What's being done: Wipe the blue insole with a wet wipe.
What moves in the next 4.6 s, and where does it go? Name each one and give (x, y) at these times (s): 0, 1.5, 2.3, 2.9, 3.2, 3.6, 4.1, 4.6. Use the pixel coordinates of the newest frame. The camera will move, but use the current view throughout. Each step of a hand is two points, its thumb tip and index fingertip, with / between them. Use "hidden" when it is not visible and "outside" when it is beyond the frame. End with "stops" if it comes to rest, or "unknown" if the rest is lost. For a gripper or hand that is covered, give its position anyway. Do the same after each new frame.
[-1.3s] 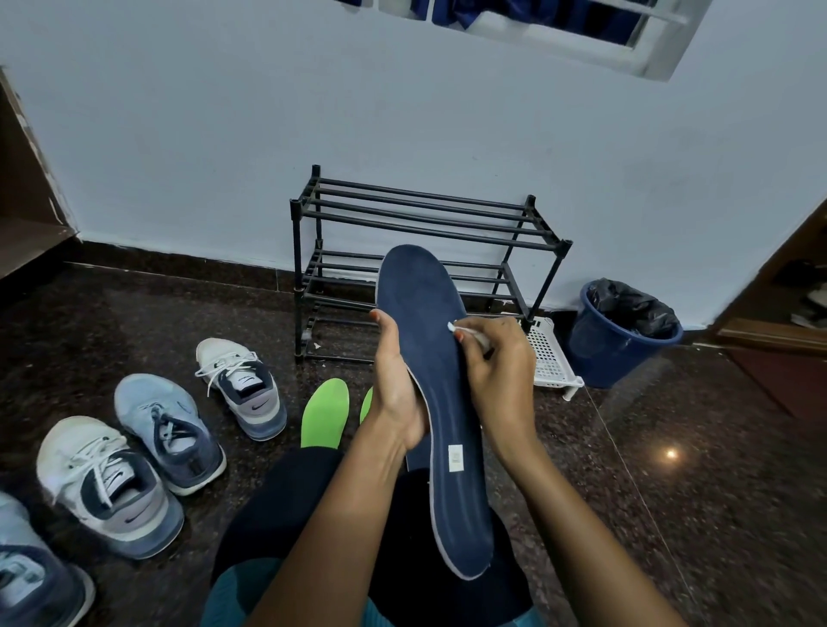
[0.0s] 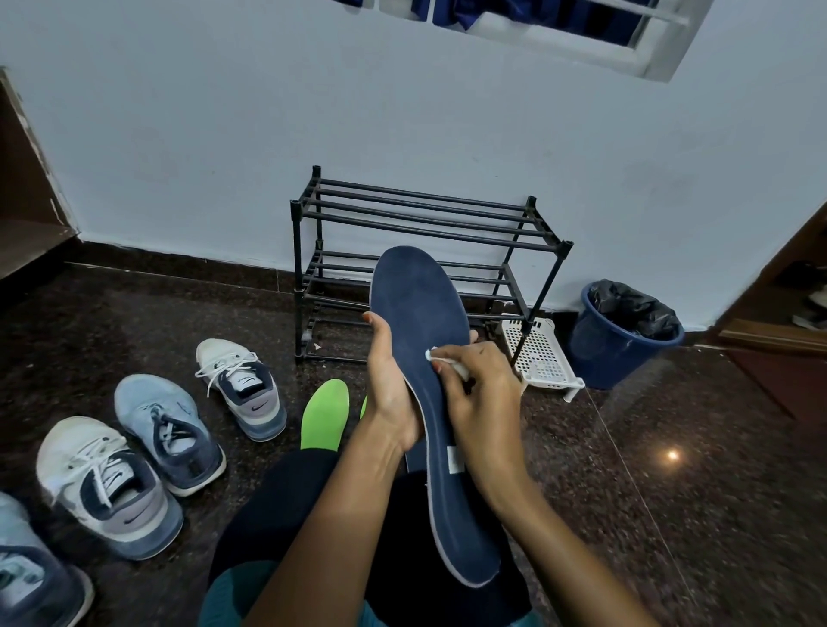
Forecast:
white wet wipe: (448, 363) (451, 365) (453, 368) (450, 375) (449, 370) (451, 366) (446, 371) (433, 376)
right hand: (441, 361)/(430, 351) (446, 363)/(436, 352) (445, 363)/(436, 358) (443, 369)/(434, 362) (443, 369)/(431, 357) (444, 361)/(432, 354) (437, 367)/(426, 360) (422, 372)/(412, 366)

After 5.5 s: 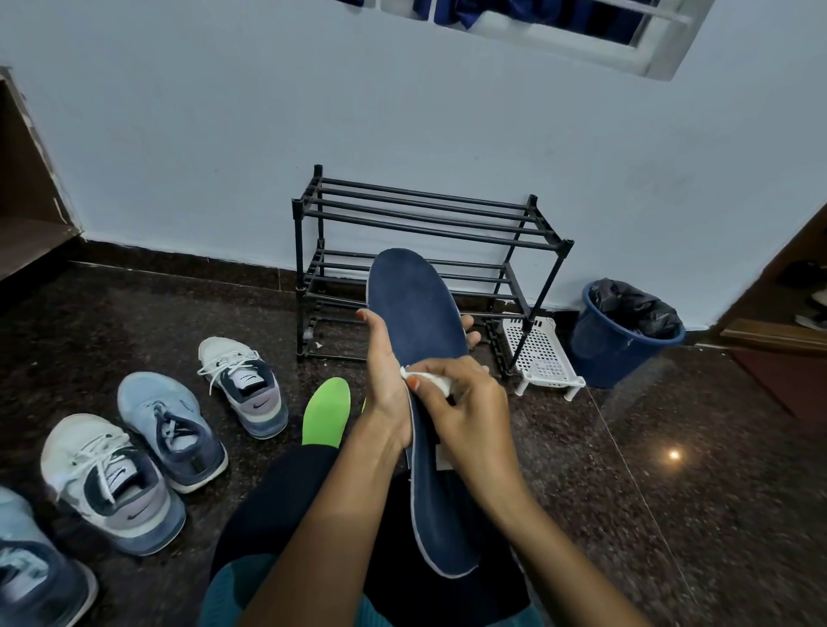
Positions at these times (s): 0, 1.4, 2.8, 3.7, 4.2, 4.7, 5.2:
dark blue insole: (426, 380) (423, 376) (428, 370) (427, 375) (427, 355) stops
white wet wipe: (426, 379) (426, 394) (441, 383) (437, 404) (430, 384) stops
left hand: (370, 302)/(470, 318) (361, 301)/(458, 315) (365, 303)/(456, 313) (365, 301)/(452, 310) (389, 300)/(471, 332) (384, 299)/(471, 337) (380, 309)/(467, 326)
right hand: (409, 377)/(401, 370) (410, 395)/(400, 389) (429, 382)/(417, 377) (421, 404)/(409, 401) (422, 387)/(404, 380) stops

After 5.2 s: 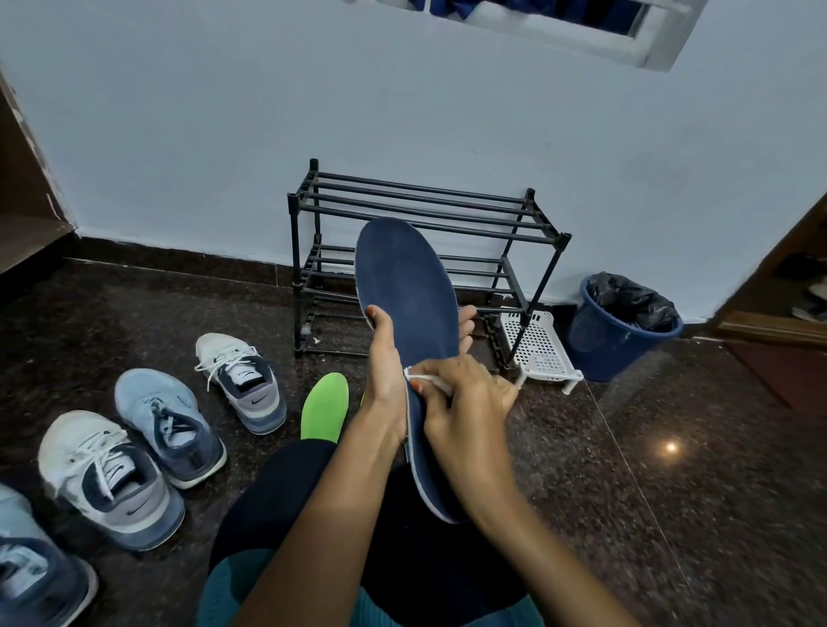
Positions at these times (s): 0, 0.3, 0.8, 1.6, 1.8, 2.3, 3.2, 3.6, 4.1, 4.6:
dark blue insole: (426, 345) (427, 344) (431, 344) (424, 350) (428, 345) (430, 346) (430, 351) (423, 331) (417, 325) (415, 324)
white wet wipe: (426, 379) (448, 343) (438, 364) (445, 350) (438, 368) (440, 376) (459, 350) (436, 359) (422, 374) (424, 377)
left hand: (376, 303)/(464, 319) (388, 302)/(483, 324) (428, 332)/(463, 335) (421, 331)/(433, 332) (421, 331)/(438, 334) (419, 334)/(442, 333) (429, 323)/(466, 331) (391, 301)/(468, 323) (383, 297)/(463, 314) (384, 297)/(461, 313)
right hand: (421, 382)/(403, 372) (447, 343)/(435, 335) (440, 364)/(426, 356) (442, 350)/(430, 343) (433, 368)/(421, 360) (434, 377)/(422, 368) (453, 348)/(444, 339) (426, 357)/(418, 349) (414, 375)/(402, 366) (418, 378)/(404, 368)

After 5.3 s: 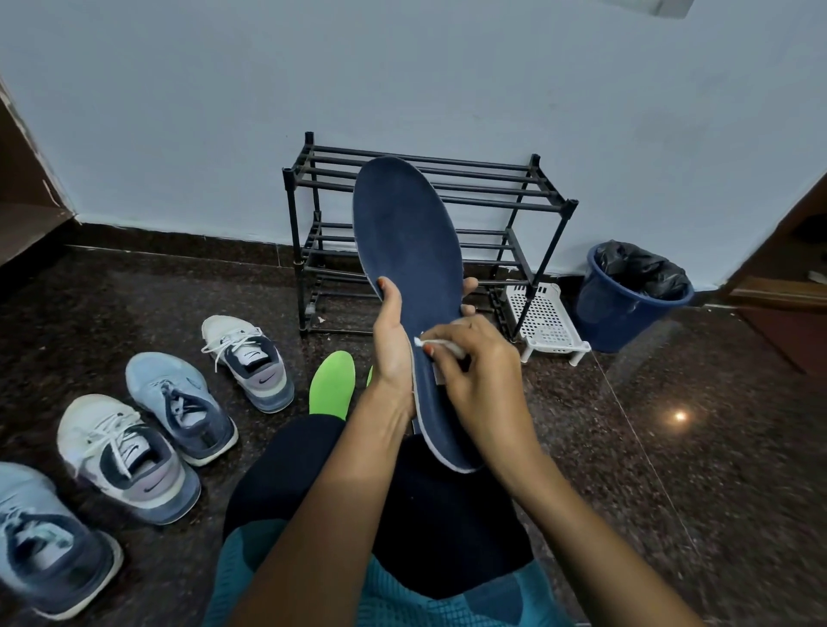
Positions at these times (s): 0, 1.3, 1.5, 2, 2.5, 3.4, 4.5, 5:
white wet wipe: (439, 345) (423, 338) (428, 345) (422, 356) (416, 352) (420, 364) (434, 359) (433, 342)
left hand: (391, 272)/(472, 283) (391, 267)/(471, 284) (397, 267)/(480, 292) (393, 270)/(470, 283) (386, 272)/(463, 282) (386, 271)/(460, 280) (440, 300)/(474, 295) (430, 306)/(461, 292)
right hand: (429, 342)/(419, 335) (425, 360)/(413, 349) (429, 359)/(423, 326) (429, 362)/(419, 352) (425, 358)/(415, 348) (427, 365)/(418, 361) (443, 359)/(433, 349) (442, 344)/(434, 338)

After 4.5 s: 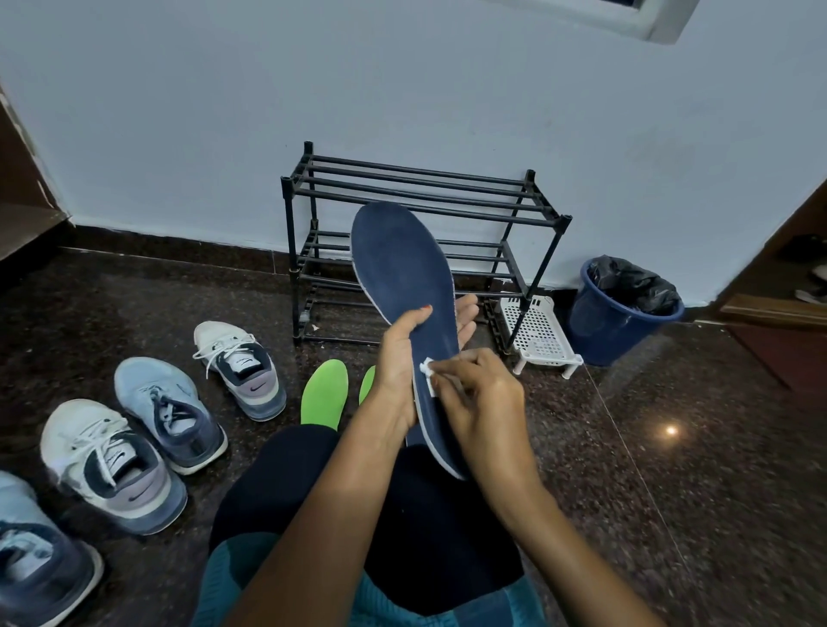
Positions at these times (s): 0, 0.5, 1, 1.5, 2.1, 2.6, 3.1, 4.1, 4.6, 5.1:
dark blue insole: (425, 323) (416, 319) (416, 312) (421, 311) (427, 310) (425, 313) (420, 315) (438, 323) (431, 301) (426, 296)
white wet wipe: (428, 371) (427, 353) (428, 352) (435, 345) (453, 331) (450, 332) (443, 354) (461, 345) (427, 365) (424, 373)
left hand: (435, 312)/(468, 308) (425, 317)/(455, 304) (430, 321)/(455, 309) (434, 318)/(449, 308) (441, 318)/(456, 305) (440, 320)/(458, 307) (429, 319)/(452, 308) (446, 306)/(481, 315) (410, 292)/(485, 311) (404, 290)/(482, 306)
right hand: (437, 371)/(427, 361) (436, 356)/(428, 350) (439, 353)/(428, 347) (448, 348)/(437, 339) (466, 330)/(455, 325) (462, 334)/(450, 328) (452, 356)/(440, 346) (460, 344)/(452, 330) (432, 363)/(423, 358) (429, 374)/(419, 367)

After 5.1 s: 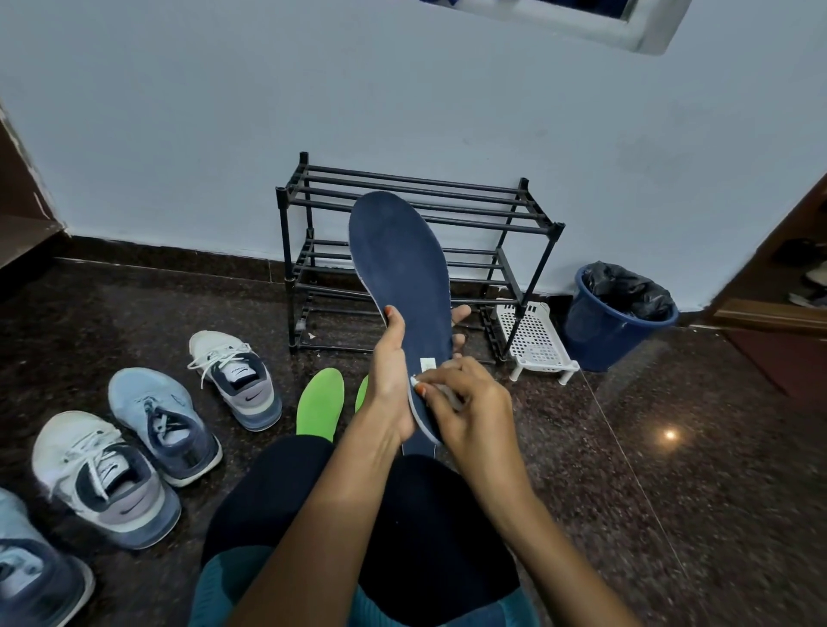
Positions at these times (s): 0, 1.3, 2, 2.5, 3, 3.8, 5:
dark blue insole: (417, 305) (413, 297) (424, 304) (435, 298) (436, 303) (410, 314) (409, 314)
white wet wipe: (416, 383) (422, 371) (419, 374) (426, 340) (443, 345) (439, 343) (440, 358)
left hand: (396, 299)/(473, 315) (397, 298)/(470, 305) (400, 299)/(478, 320) (406, 300)/(479, 321) (405, 299)/(495, 319) (430, 327)/(453, 319) (430, 327)/(454, 320)
right hand: (421, 383)/(411, 376) (429, 375)/(422, 370) (426, 381)/(414, 373) (434, 346)/(423, 337) (450, 349)/(440, 340) (448, 347)/(438, 339) (450, 362)/(441, 355)

